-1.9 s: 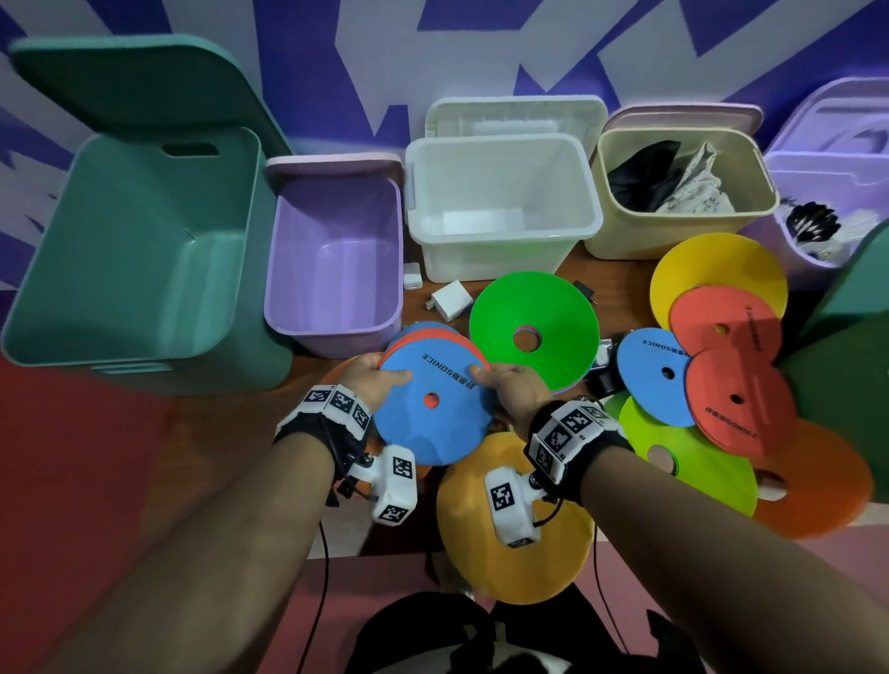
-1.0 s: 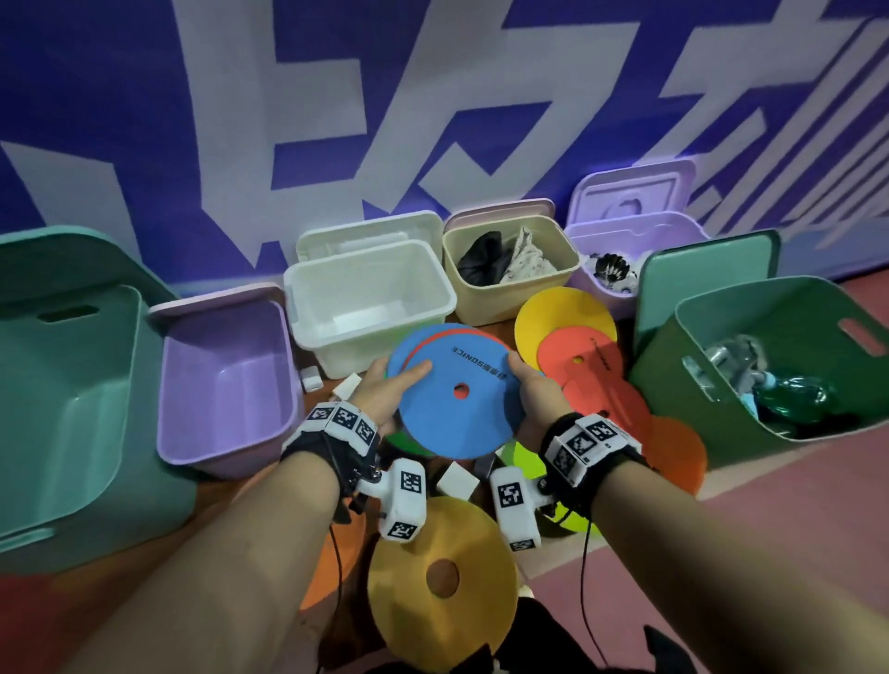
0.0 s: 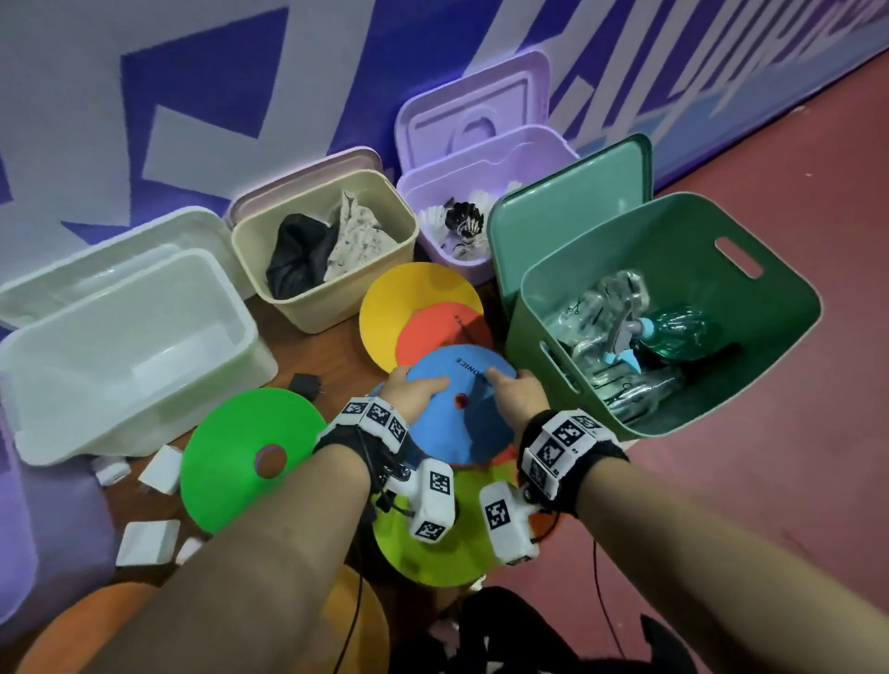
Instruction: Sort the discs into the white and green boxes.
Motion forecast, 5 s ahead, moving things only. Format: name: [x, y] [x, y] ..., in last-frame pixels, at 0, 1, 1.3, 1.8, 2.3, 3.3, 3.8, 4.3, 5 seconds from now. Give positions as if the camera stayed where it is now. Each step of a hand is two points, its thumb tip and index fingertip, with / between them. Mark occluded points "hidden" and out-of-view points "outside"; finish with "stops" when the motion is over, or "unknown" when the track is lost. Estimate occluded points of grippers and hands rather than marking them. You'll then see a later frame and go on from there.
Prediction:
stack of small blue and red discs: [461, 402] [454, 379] [431, 358] [441, 356] [448, 349] [426, 358] [423, 395] [415, 411] [404, 389]
left hand: [454, 380]/[432, 380] [432, 356]/[434, 352] [406, 336]/[410, 332] [433, 327]/[419, 331] [437, 324]/[422, 323] [407, 335]/[399, 334] [396, 368]/[394, 367] [401, 400]/[379, 396] [369, 382]/[345, 362]
right hand: [483, 366]/[504, 377] [482, 342]/[515, 357] [453, 325]/[482, 338] [456, 340]/[474, 332] [462, 342]/[477, 334] [459, 345]/[451, 333] [455, 363]/[436, 368] [433, 388]/[441, 387] [430, 372]/[433, 371]

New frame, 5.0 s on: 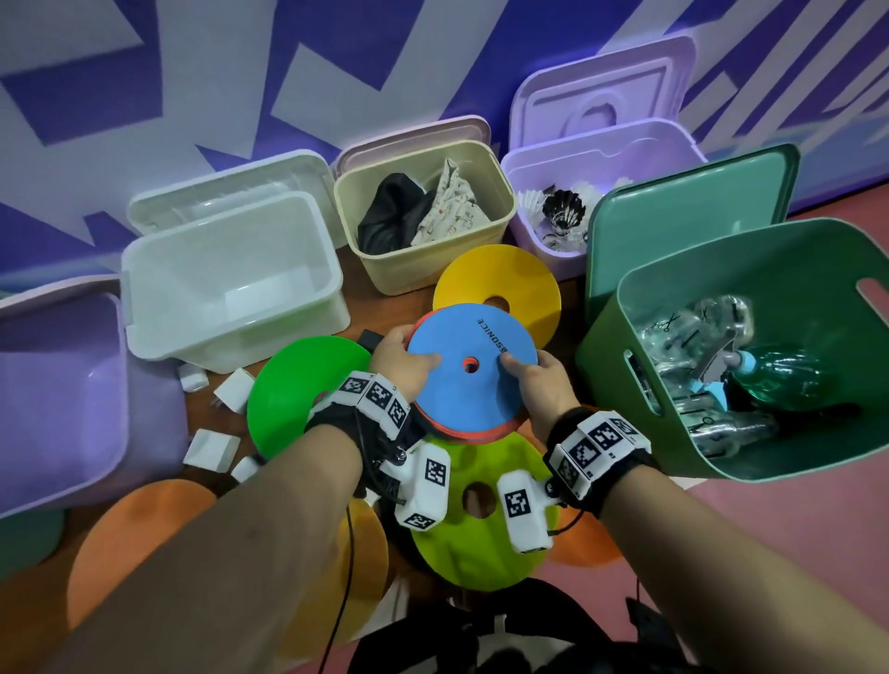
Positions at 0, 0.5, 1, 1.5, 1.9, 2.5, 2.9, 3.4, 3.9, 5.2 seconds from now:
stack of small blue and red discs: [471, 368] [406, 339] [257, 353] [194, 305] [205, 252] [251, 270] [266, 291] stops
left hand: [438, 353]/[417, 329] [359, 331]/[359, 315] [191, 356]/[202, 324] [119, 300]/[116, 284] [133, 237]/[151, 230] [211, 252]/[207, 248] [227, 271]/[229, 278] [190, 268]/[188, 261] [134, 335]/[145, 325] [137, 548]/[140, 560]
right hand: [500, 357]/[501, 357] [428, 315]/[440, 299] [256, 338]/[287, 302] [182, 285]/[213, 261] [213, 230]/[220, 209] [246, 243]/[262, 229] [252, 269]/[270, 261] [256, 250]/[277, 236] [181, 331]/[166, 344] [301, 497]/[319, 440]

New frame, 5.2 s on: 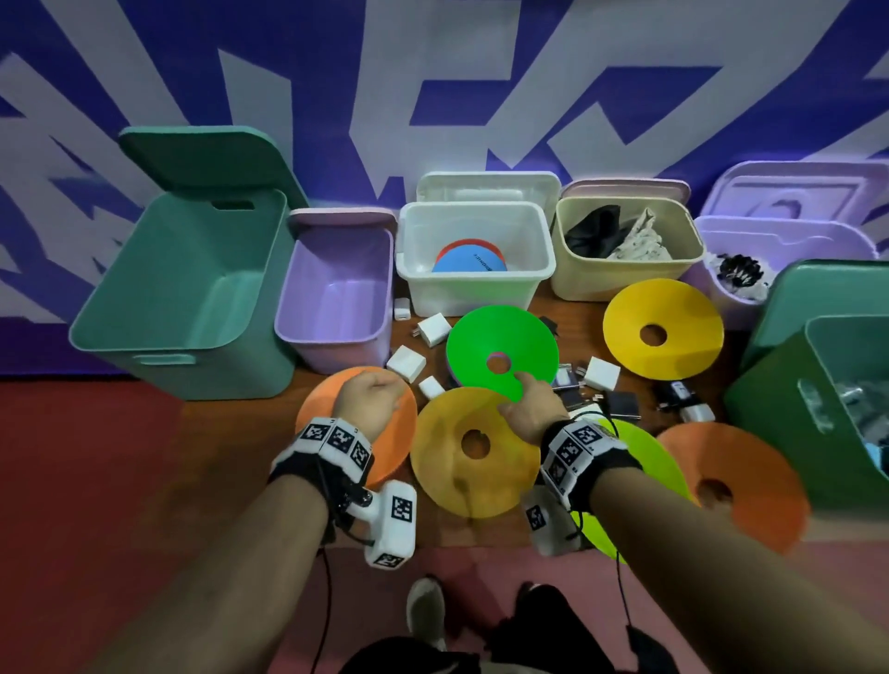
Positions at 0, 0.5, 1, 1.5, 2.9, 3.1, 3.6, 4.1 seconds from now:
large amber-yellow disc: [475, 449] [486, 442] [589, 462] [609, 485] [693, 470] [696, 474] [690, 482] [681, 451]
left hand: [401, 386]/[407, 391] [413, 392]/[418, 397] [558, 416]/[546, 409] [587, 439]/[581, 429] [651, 422]/[662, 430] [655, 431]/[668, 429] [670, 437]/[680, 441] [648, 404]/[652, 405]
right hand: [501, 403]/[515, 372] [533, 408]/[527, 412] [668, 473]/[655, 474] [686, 500]/[686, 492] [772, 481]/[791, 465] [772, 488]/[785, 474] [762, 489]/[766, 475] [775, 451]/[774, 436]

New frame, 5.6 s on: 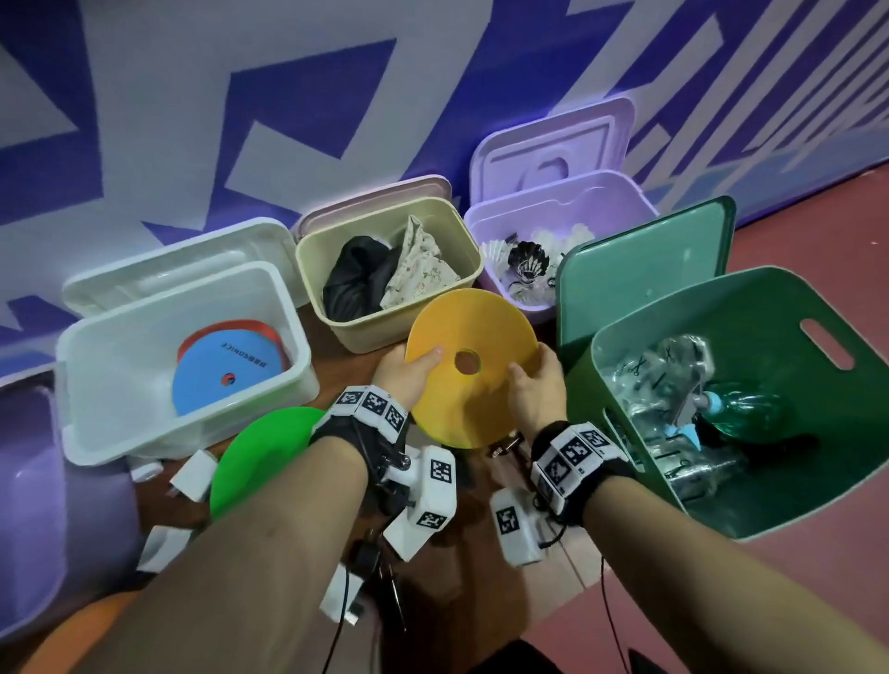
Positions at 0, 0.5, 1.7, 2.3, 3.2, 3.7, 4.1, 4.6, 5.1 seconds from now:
large amber-yellow disc: [469, 366] [468, 356] [411, 393] [283, 503] [285, 486] [258, 509] [134, 649] outside outside
left hand: [444, 347]/[442, 352] [438, 335]/[433, 339] [378, 373]/[365, 367] [241, 489]/[234, 480] [242, 496]/[222, 482] [202, 502]/[206, 491] [59, 651]/[53, 639] outside outside
right hand: [511, 360]/[537, 342] [517, 343]/[525, 338] [455, 373]/[477, 346] [327, 476]/[346, 434] [322, 445]/[331, 417] [290, 454]/[315, 418] [149, 586]/[188, 529] outside/[123, 628] [142, 664]/[185, 595]

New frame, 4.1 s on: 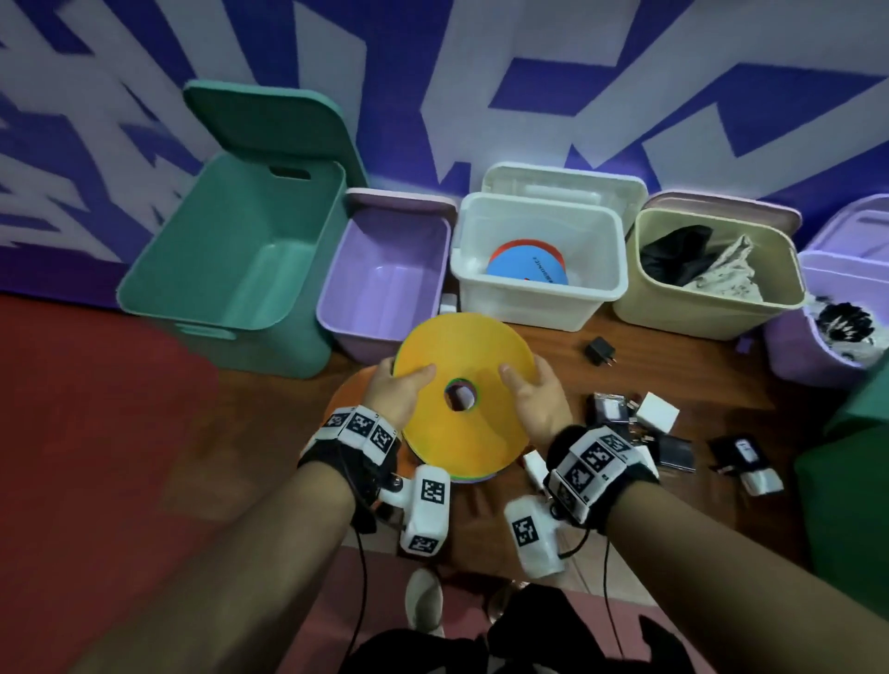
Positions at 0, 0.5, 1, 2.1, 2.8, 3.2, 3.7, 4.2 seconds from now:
large amber-yellow disc: [461, 395] [390, 421] [399, 438] [558, 318] [521, 207] [339, 202] [265, 219] [287, 248]
large orange disc: [351, 400] [356, 390] [360, 380] hidden hidden hidden hidden hidden
left hand: [440, 363]/[421, 359] [362, 404]/[360, 402] [358, 418]/[332, 400] [535, 289]/[517, 247] [482, 168]/[457, 161] [290, 157]/[267, 150] [225, 177]/[207, 184] [265, 203]/[248, 219]
right hand: [500, 361]/[515, 349] [417, 395]/[434, 385] [427, 416]/[454, 398] [624, 283]/[646, 280] [582, 156]/[587, 168] [382, 152]/[410, 163] [284, 158]/[328, 185] [285, 186]/[329, 221]

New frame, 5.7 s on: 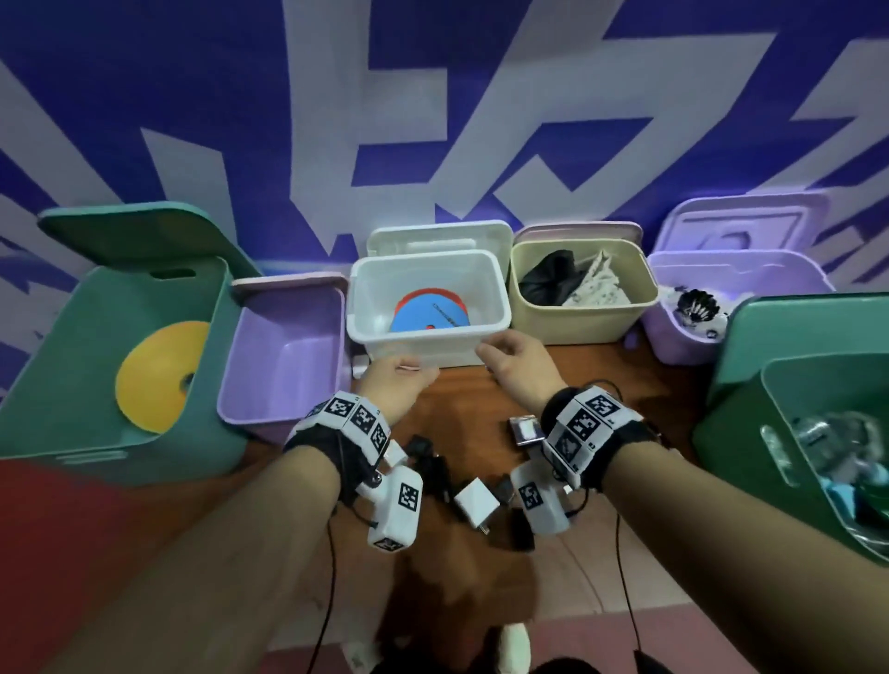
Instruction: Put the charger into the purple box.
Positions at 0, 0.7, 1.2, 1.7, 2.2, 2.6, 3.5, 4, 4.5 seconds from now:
white square charger: [476, 502] [476, 502] [476, 499] [467, 485] [460, 473] [455, 473] [444, 476] [445, 472] [456, 459]
black charger: [503, 489] [503, 489] [506, 498] [497, 471] [491, 457] [485, 457] [470, 447] [464, 445] [486, 423]
small black charger: [418, 449] [418, 449] [418, 449] [423, 439] [423, 433] [426, 435] stops
left hand: [435, 368]/[425, 364] [477, 489]/[440, 451] [475, 512]/[440, 451] [478, 509]/[447, 452] [479, 490]/[445, 447] [476, 495]/[444, 448] [465, 488]/[428, 456] [463, 483]/[420, 430] [472, 462]/[431, 421]
right hand: [474, 345]/[476, 347] [503, 501]/[502, 464] [499, 526]/[493, 466] [485, 491]/[488, 454] [480, 470]/[495, 434] [464, 477]/[479, 450] [460, 453]/[471, 421] [457, 450]/[463, 425] [477, 425]/[485, 408]

